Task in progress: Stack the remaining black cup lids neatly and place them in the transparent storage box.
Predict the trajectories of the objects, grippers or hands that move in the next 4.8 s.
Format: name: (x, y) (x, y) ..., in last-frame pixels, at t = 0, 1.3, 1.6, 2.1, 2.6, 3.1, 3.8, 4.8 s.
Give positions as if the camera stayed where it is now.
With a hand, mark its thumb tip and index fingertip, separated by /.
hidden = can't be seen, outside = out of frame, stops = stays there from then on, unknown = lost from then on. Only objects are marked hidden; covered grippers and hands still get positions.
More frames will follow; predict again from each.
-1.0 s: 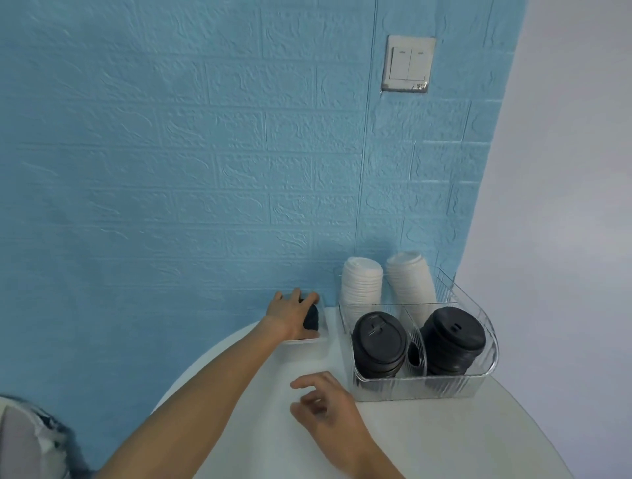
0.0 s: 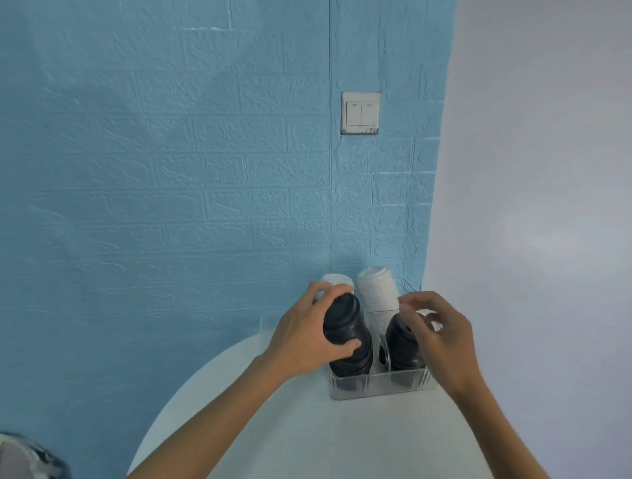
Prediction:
short stack of black cup lids: (342, 314) (356, 311) (352, 316) (350, 313) (348, 315) (355, 315) (356, 312) (352, 321)
left hand: (359, 344)/(353, 290) (372, 335)/(362, 287) (366, 338)/(357, 293) (365, 334)/(354, 288) (357, 341)/(358, 296) (364, 317)/(360, 292) (366, 317)/(362, 291) (375, 353)/(355, 292)
right hand: (400, 311)/(401, 307) (388, 327)/(386, 307) (388, 328)/(387, 306) (389, 331)/(387, 310) (389, 331)/(387, 310) (388, 327)/(385, 309) (388, 323)/(387, 303) (385, 336)/(396, 299)

